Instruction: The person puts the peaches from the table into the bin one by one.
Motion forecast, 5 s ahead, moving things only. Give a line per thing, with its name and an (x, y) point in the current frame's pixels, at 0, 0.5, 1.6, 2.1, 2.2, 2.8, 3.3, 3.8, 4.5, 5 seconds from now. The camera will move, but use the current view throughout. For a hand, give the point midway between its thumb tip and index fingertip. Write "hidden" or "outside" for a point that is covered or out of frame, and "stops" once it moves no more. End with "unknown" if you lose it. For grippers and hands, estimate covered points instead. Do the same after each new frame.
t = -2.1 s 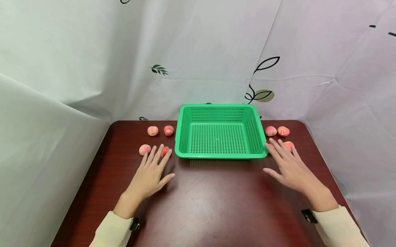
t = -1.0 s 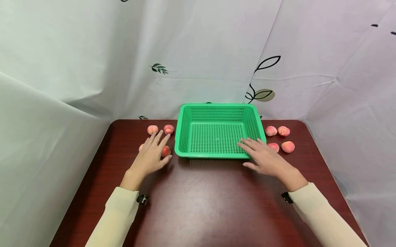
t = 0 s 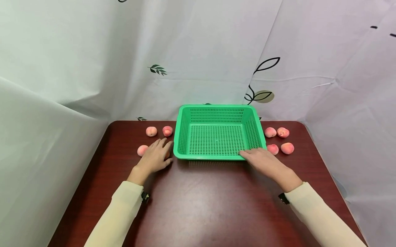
left hand: (168, 151) (167, 152) (164, 156) (160, 147) (160, 145) (166, 137) (174, 129) (184, 121) (196, 119) (199, 119)

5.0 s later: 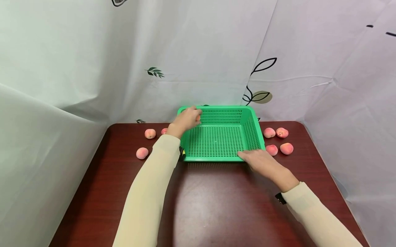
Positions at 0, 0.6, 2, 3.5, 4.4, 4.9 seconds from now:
left hand: (198, 120) (193, 126) (199, 132) (197, 115) (175, 130) (160, 140)

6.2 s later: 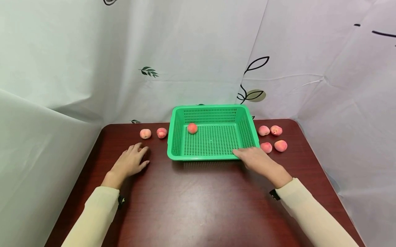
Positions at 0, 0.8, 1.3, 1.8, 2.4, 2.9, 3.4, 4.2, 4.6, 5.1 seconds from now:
left hand: (143, 155) (140, 157) (142, 153) (147, 146) (159, 137) (173, 127) (187, 124) (201, 119) (206, 120) (208, 123)

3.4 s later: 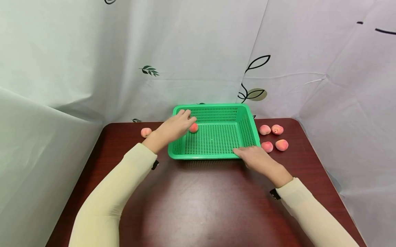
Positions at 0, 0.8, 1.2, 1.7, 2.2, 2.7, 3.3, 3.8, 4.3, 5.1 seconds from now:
left hand: (187, 123) (202, 118) (207, 119) (208, 122) (208, 128) (209, 129) (210, 123) (209, 121) (201, 123) (173, 121)

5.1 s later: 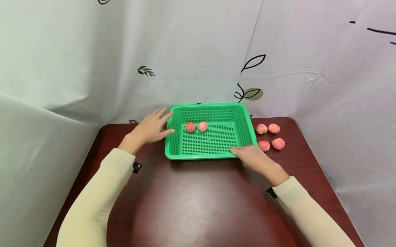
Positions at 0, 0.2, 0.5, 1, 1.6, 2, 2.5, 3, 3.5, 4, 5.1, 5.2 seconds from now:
pink and yellow peach: (144, 133) (144, 133) (144, 133) (144, 133) (144, 133) hidden hidden hidden hidden (160, 119) hidden hidden
left hand: (170, 122) (162, 123) (154, 127) (147, 129) (148, 130) (146, 135) (144, 138) (141, 134) (145, 125) (158, 117) (204, 113) (206, 113)

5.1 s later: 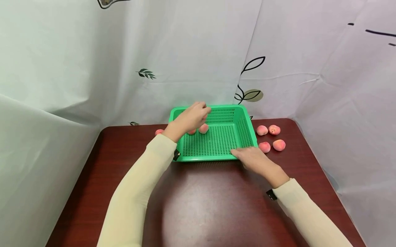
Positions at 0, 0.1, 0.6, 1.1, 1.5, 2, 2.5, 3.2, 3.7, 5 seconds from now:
left hand: (204, 115) (207, 115) (212, 118) (217, 120) (218, 124) (216, 128) (217, 129) (222, 125) (217, 119) (164, 121)

